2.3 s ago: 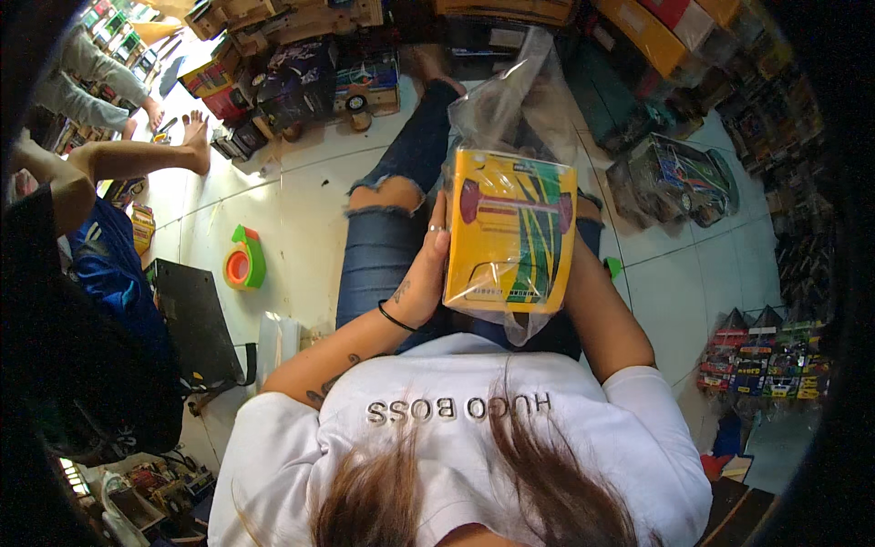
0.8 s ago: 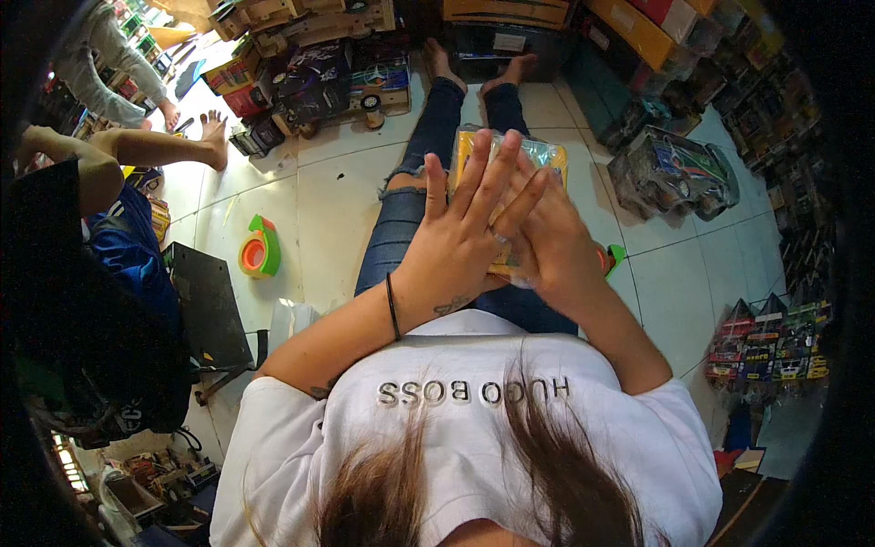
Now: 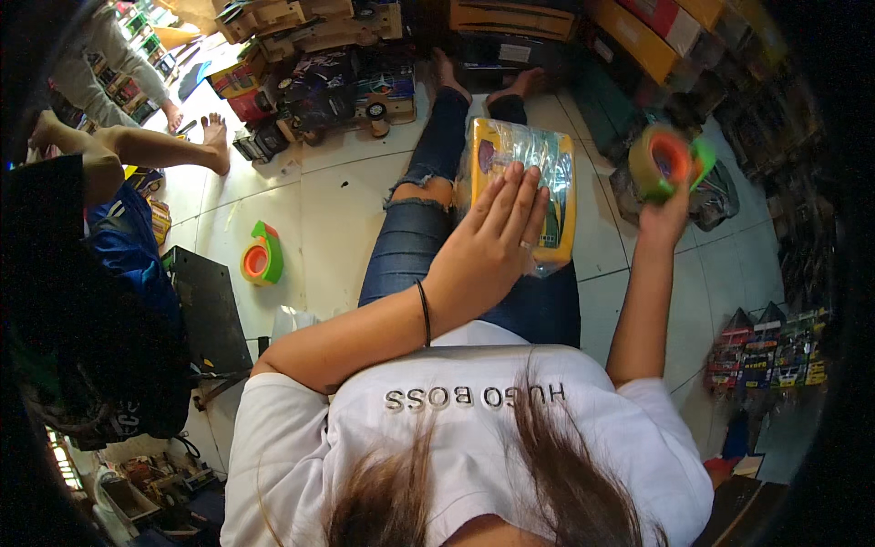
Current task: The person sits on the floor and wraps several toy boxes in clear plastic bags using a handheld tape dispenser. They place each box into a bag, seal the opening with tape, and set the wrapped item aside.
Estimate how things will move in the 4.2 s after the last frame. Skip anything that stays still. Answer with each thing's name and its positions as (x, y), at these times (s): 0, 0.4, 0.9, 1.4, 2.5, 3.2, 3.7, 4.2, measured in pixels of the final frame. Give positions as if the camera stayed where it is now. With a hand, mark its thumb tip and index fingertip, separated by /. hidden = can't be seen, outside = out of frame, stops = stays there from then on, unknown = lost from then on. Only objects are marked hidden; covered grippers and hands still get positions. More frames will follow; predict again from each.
yellow toy bus in clear plastic bag: (520, 191) (525, 215) (520, 203) (526, 223) (517, 209) (495, 135) (516, 178) (510, 168)
green and orange tape dispenser: (667, 161) (511, 152) (701, 152) (496, 165) (597, 235) (593, 255) stops
left hand: (518, 237)/(541, 183) (518, 252)/(544, 198) (511, 250)/(542, 203) (517, 256)/(543, 210) (485, 278)/(486, 169) (516, 98)/(470, 89) (503, 193)/(459, 144) (490, 182)/(452, 139)
right hand: (667, 176)/(663, 162) (496, 143)/(479, 122) (748, 173)/(717, 80) (495, 180)/(463, 174) (603, 235)/(601, 214) (558, 198)/(553, 166) (548, 115)/(545, 88) (541, 16)/(542, 2)

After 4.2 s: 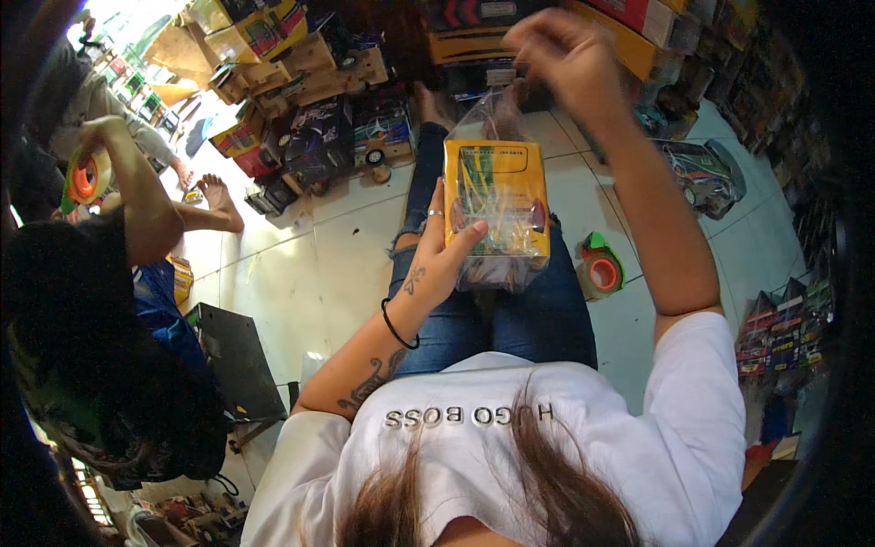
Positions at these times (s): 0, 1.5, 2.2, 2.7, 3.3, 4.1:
yellow toy bus in clear plastic bag: (496, 209) (497, 203) (509, 237) (488, 214) (492, 216) (497, 237)
green and orange tape dispenser: (599, 267) (606, 271) (427, 184) (587, 187) (589, 255) (596, 254)
left hand: (481, 224)/(444, 183) (502, 257)/(505, 197) (505, 265)/(510, 211) (491, 267)/(506, 223) (487, 270)/(442, 180) (436, 164)/(423, 144)
right hand: (499, 53)/(500, 35) (608, 278)/(623, 276) (403, 198)/(375, 187) (662, 207)/(614, 181) (596, 257)/(592, 237) (544, 153)/(492, 160)

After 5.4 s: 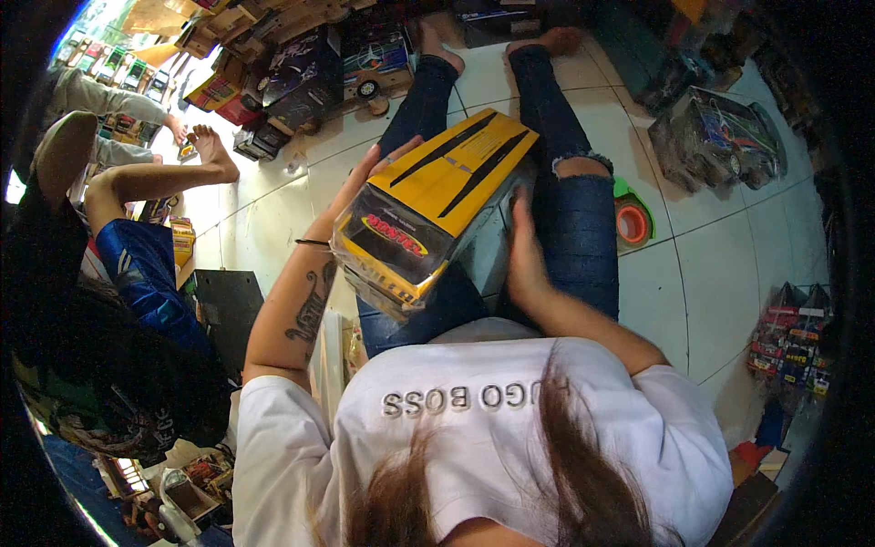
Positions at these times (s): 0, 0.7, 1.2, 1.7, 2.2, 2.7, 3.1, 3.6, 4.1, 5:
yellow toy bus in clear plastic bag: (435, 205) (492, 213) (490, 221) (487, 230) (483, 228) (483, 241) (484, 241) (487, 229) (487, 245) (488, 250)
left hand: (375, 140)/(421, 139) (469, 280)/(476, 259) (475, 261)/(467, 255) (494, 259)/(490, 245) (489, 272)/(482, 256) (494, 235)/(495, 230) (494, 253)/(490, 231) (491, 250)/(487, 235) (498, 240)/(502, 229) (509, 263)/(506, 235)
right hand: (522, 185)/(512, 169) (519, 288)/(521, 267) (535, 272)/(545, 260) (531, 246)/(535, 232) (521, 261)/(527, 251) (512, 261)/(504, 236) (520, 250)/(524, 231) (523, 245)/(528, 234) (521, 267)/(512, 242) (517, 255)/(538, 245)

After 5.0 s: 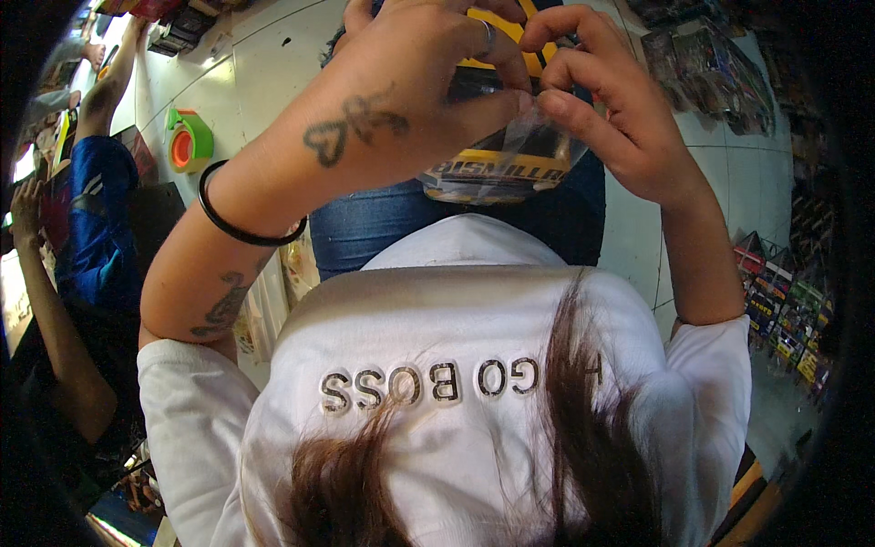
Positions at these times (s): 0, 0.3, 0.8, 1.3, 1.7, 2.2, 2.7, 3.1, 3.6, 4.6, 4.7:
left hand: (541, 117)/(527, 81) (516, 102)/(511, 81) (509, 119)/(496, 93) (494, 110)/(490, 82) (511, 126)/(493, 118) (488, 114)/(486, 94) (483, 107)/(482, 81) (487, 133)/(474, 114) (481, 113)/(481, 89) stops
right hand: (550, 108)/(565, 105) (548, 121)/(564, 93) (549, 131)/(568, 124) (532, 125)/(545, 118) (547, 130)/(565, 114) (534, 133)/(541, 124) (519, 132)/(528, 120) (550, 129)/(567, 110) (520, 129)/(530, 119) (542, 122)/(556, 109) (554, 122)/(569, 111)

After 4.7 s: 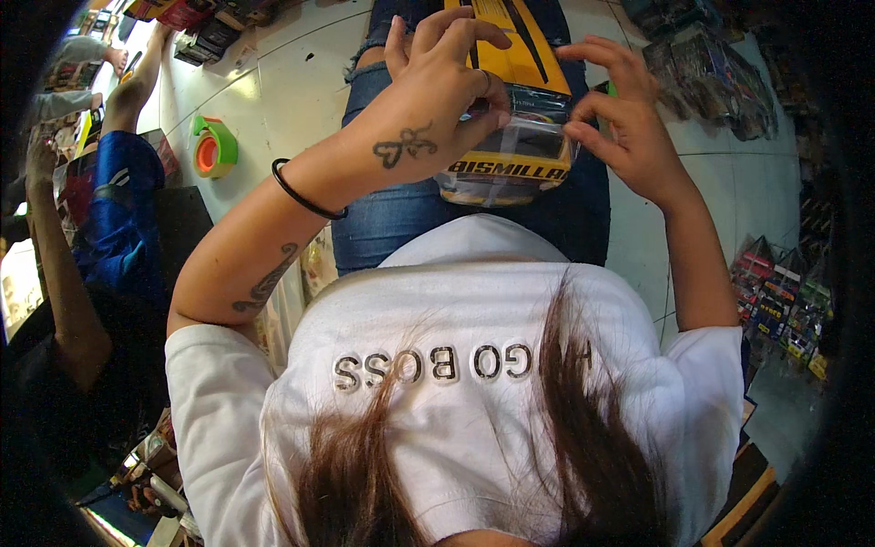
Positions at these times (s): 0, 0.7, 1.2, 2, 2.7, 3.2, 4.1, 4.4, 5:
yellow toy bus in clear plastic bag: (509, 98) (508, 100) (536, 68) (568, 27) (535, 17) (527, 16) (574, 38) (571, 38) (559, 25)
green and orange tape dispenser: (640, 128) (640, 128) (640, 128) (639, 151) (674, 30) (691, 74) (644, 211) (646, 177) (634, 186)
left hand: (494, 119)/(493, 102) (450, 200)/(507, 138) (522, 128)/(559, 59) (621, 123)/(612, 64) (630, 115)/(618, 63) (628, 119)/(616, 74) (600, 118)/(604, 68) (599, 110)/(633, 96) (540, 81)/(588, 40)
right hand: (562, 127)/(575, 117) (539, 131)/(551, 129) (623, 53)/(560, 44) (643, 137)/(646, 145) (707, 11)/outside (720, 66)/(694, 9) (660, 253)/(678, 205) (663, 230)/(659, 186) (651, 187)/(670, 182)

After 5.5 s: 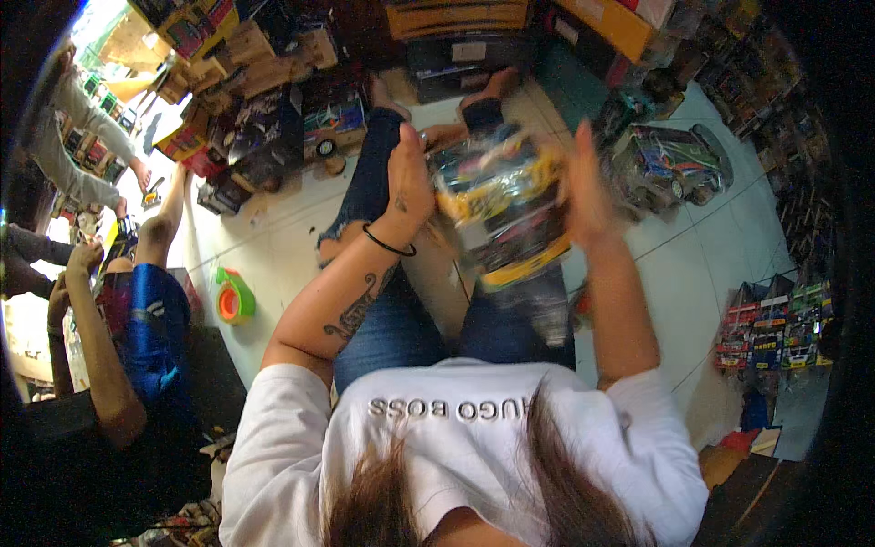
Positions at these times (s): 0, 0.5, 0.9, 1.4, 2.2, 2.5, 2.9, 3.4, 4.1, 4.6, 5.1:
yellow toy bus in clear plastic bag: (499, 205) (497, 208) (473, 190) (438, 187) (427, 176) (427, 180) (424, 181) (434, 191) (609, 172) (684, 136) (687, 150)
left hand: (411, 135)/(452, 129) (443, 253)/(452, 128) (421, 235)/(414, 134) (361, 223)/(366, 182) (360, 230)/(366, 207) (358, 238)/(363, 212) (360, 235)/(366, 206) (370, 241)/(375, 203) (540, 49)/(506, 28) (419, 180)/(408, 163) (307, 255)/(278, 230)
right hand: (572, 128)/(510, 143) (640, 226)/(637, 181) (569, 242)/(557, 226) (489, 281)/(483, 241) (523, 265)/(496, 219) (483, 264)/(473, 226) (512, 239)/(501, 211) (470, 281)/(478, 224) (661, 188)/(642, 173) (720, 139)/(703, 137) (738, 158)/(749, 171)

